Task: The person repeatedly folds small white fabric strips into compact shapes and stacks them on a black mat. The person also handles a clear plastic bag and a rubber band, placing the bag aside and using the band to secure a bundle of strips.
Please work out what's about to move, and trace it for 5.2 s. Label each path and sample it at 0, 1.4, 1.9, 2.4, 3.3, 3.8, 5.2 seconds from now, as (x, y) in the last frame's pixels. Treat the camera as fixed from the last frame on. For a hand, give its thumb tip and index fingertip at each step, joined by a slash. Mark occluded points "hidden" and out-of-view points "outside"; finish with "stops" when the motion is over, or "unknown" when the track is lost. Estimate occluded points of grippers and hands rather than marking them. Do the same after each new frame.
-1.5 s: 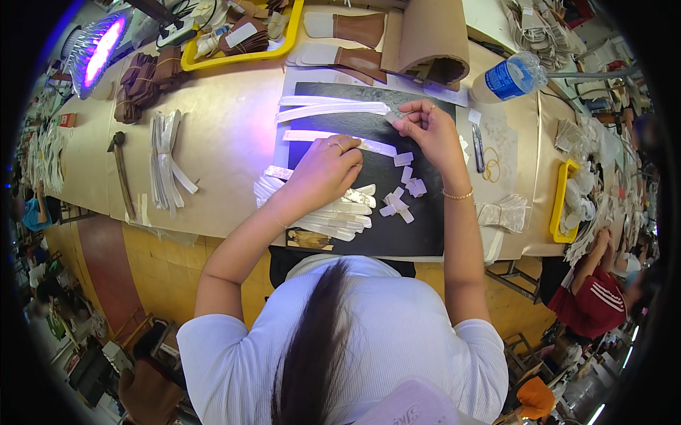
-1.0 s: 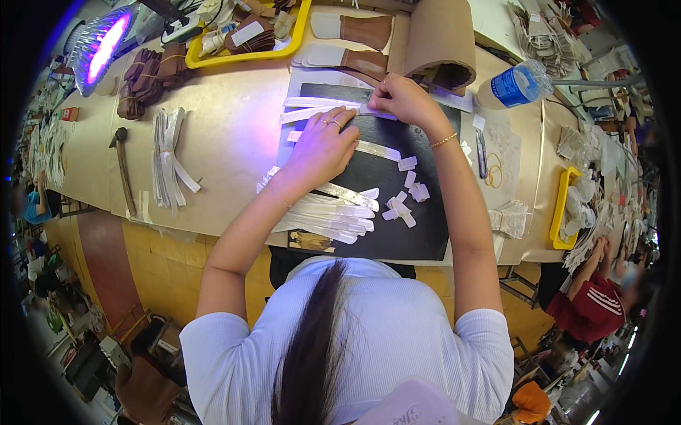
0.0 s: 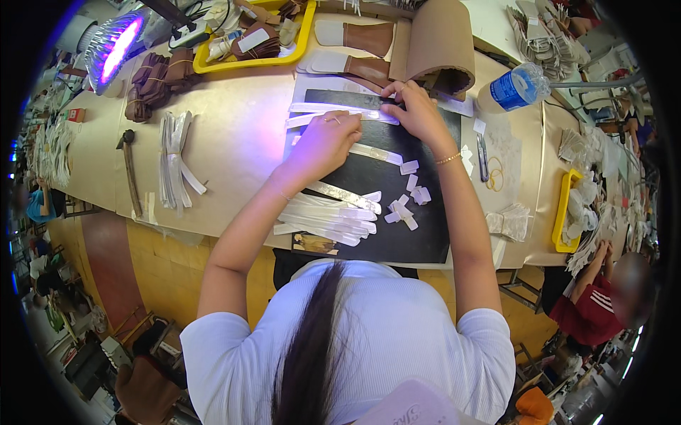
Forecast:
white fabric strip: (304, 120) (335, 132) (339, 134) (336, 134) (355, 137) (361, 139) (355, 146)
left hand: (355, 134)/(355, 130) (375, 144)/(378, 125) (382, 152)/(391, 125) (385, 150)/(390, 133) (374, 137)/(378, 141) (386, 154)/(389, 145) (360, 136)/(361, 117)
right hand: (380, 113)/(385, 99) (386, 145)/(389, 136) (392, 141)/(391, 138) (393, 147)/(392, 145) (455, 169)/(456, 163) (441, 179)/(441, 174) (373, 112)/(378, 118)

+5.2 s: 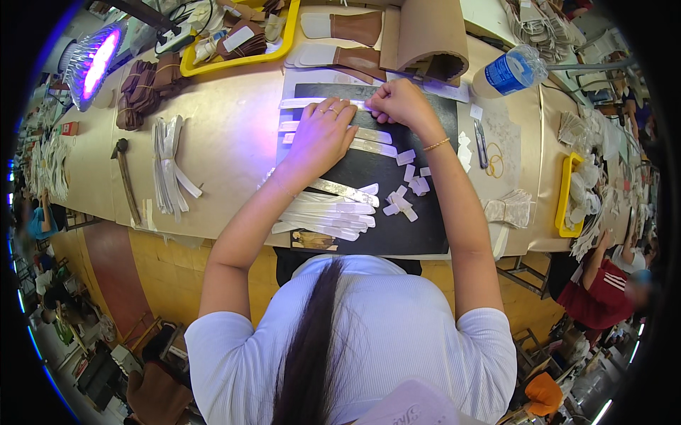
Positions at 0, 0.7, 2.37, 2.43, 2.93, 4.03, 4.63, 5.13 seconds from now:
white fabric strip: (330, 103) (337, 103) (332, 129) stops
bunch of small white tabs: (408, 191) (412, 189) (554, 175) (567, 176) (602, 164) hidden hidden hidden
clear plastic bag of scraps: hidden hidden (597, 133) (597, 133) (597, 133) (601, 128) (592, 123) (585, 117)
left hand: (355, 128)/(355, 108) (355, 122)/(357, 104) (420, 241)/(437, 229) (423, 241)/(441, 230) (406, 228)/(417, 222) (380, 197)/(389, 189) (390, 202)/(396, 194) (395, 208)/(400, 200)
right hand: (367, 103)/(373, 109) (396, 195)/(413, 145) (546, 140)/(544, 157) (563, 142)/(561, 155) (604, 145)/(599, 147) (585, 118)/(583, 120) (597, 121)/(594, 125) (604, 124)/(600, 121)

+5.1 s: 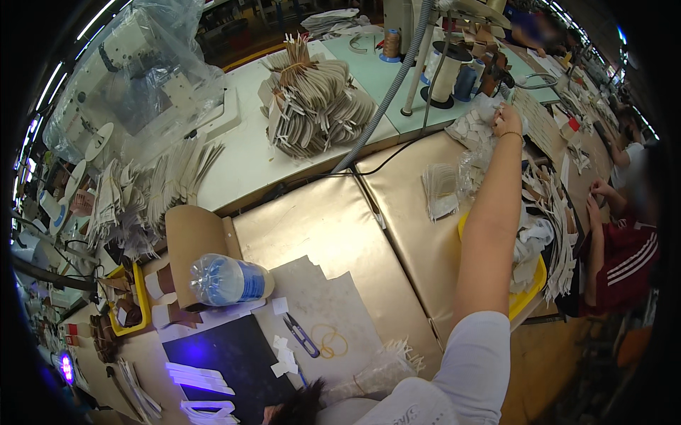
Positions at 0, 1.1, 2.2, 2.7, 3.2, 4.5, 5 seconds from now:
bunch of small white tabs: hidden hidden (469, 349) (491, 354) (576, 270) hidden hidden
clear plastic bag of scraps: (477, 122) (486, 83) (414, 370) (414, 387) (433, 384) (498, 151) (460, 112)
left hand: (293, 392)/(293, 385) (276, 408)/(278, 405) (459, 250)/(438, 222) (364, 287)/(400, 273) (419, 315)/(452, 236) (372, 402)/(403, 329) unknown
right hand: (502, 103)/(496, 105) (521, 20)/(523, 29) (433, 356)/(438, 349) (463, 351)/(465, 349) (606, 219)/(568, 233) (523, 57)/(516, 57) (451, 67)/(456, 66)

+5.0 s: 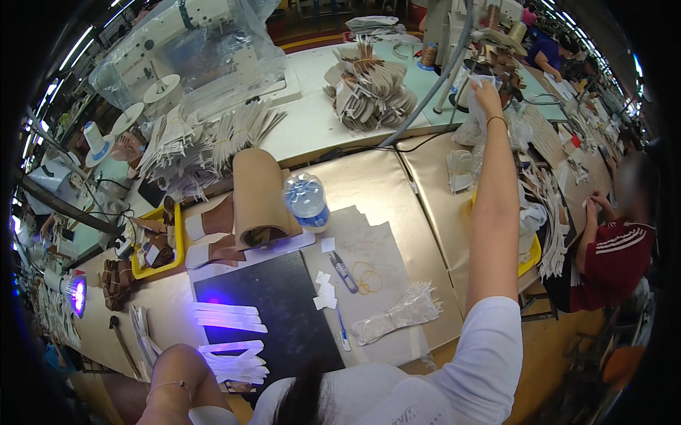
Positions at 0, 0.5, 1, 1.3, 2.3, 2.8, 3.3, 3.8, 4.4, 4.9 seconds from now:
white fabric strip: (230, 346) (230, 346) (230, 346) (230, 346) (239, 343) (229, 330) (228, 343) (227, 347) (231, 335) (235, 342)
clear plastic bag of scraps: (475, 112) (482, 114) (445, 145) stops
right hand: (470, 77)/(474, 77) (503, 86)/(508, 95) (477, 155)/(474, 149) (376, 282)/(371, 273) (270, 342)/(271, 338) (254, 331)/(250, 327) (248, 340)/(241, 334) (250, 342)/(244, 337) (393, 355)/(391, 353) (436, 353)/(437, 359)

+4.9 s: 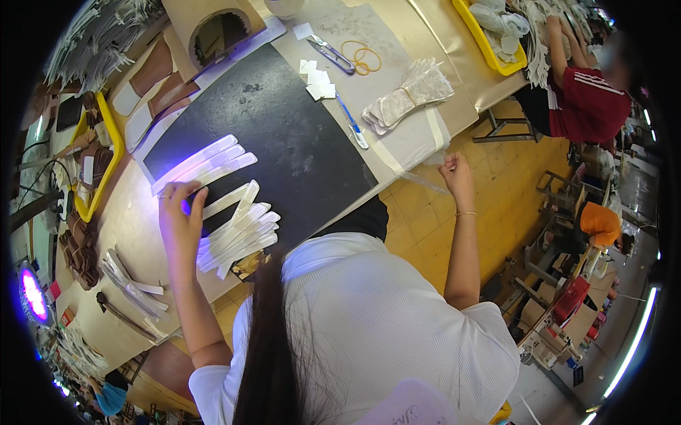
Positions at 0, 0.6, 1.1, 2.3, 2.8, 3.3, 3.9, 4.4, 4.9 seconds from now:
white fabric strip: (194, 161) (205, 163) (194, 157) (179, 162) (177, 155) stops
white fabric strip: (202, 170) (202, 170) (202, 170) (202, 170) (207, 164) (199, 150) (193, 154) (200, 160) (179, 161)
white fabric strip: (213, 175) (183, 197) stops
left hand: (205, 193)/(197, 185) (214, 170)/(201, 156) (201, 159)/(196, 154) (183, 168)/(180, 158) (214, 162)/(205, 150) (211, 145)/(210, 140) (204, 149)/(205, 141) (205, 159)/(206, 152) (185, 160)/(187, 156)
right hand: (442, 158)/(444, 166) (339, 151)/(343, 148) (228, 163)/(225, 155) (255, 111)/(255, 109) (259, 131)/(263, 125) (218, 137)/(220, 130) (214, 139)/(209, 131) (228, 123)/(230, 117) (264, 110)/(269, 110)

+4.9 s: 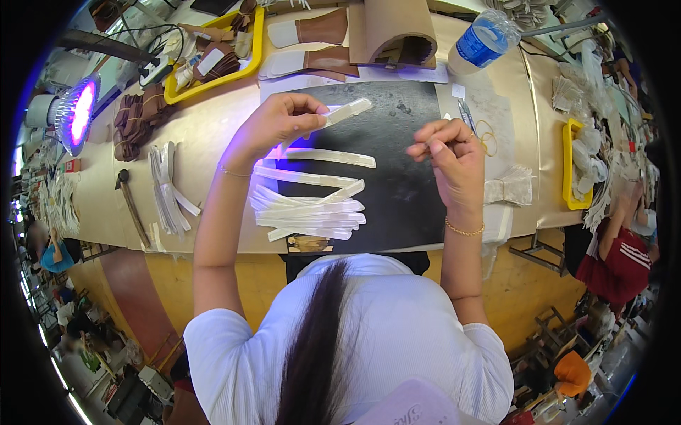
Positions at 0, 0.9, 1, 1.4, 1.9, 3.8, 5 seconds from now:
white fabric strip: (319, 120) (348, 135) (346, 134) (307, 105) stops
white fabric strip: (322, 155) (322, 155) (322, 155) (322, 155) (331, 143) (310, 118) (310, 118)
white fabric strip: (309, 178) (309, 178) (309, 178) (309, 178) (309, 178) (312, 173) (300, 119)
pile of white fabric strips: (310, 214) (310, 214) (310, 214) (310, 214) (310, 214) (310, 214) (335, 188)
left hand: (324, 123)/(324, 121) (359, 141)/(357, 136) (351, 136)/(351, 133) (317, 114)/(315, 94) (343, 147)/(340, 138) (316, 176)/(311, 168) (368, 212)/(363, 162)
right hand: (430, 139)/(432, 141) (376, 135)/(378, 128) (392, 129)/(392, 125) (418, 155)/(415, 152) (379, 150)/(381, 144) (473, 242)/(479, 237) (473, 243)/(480, 239)

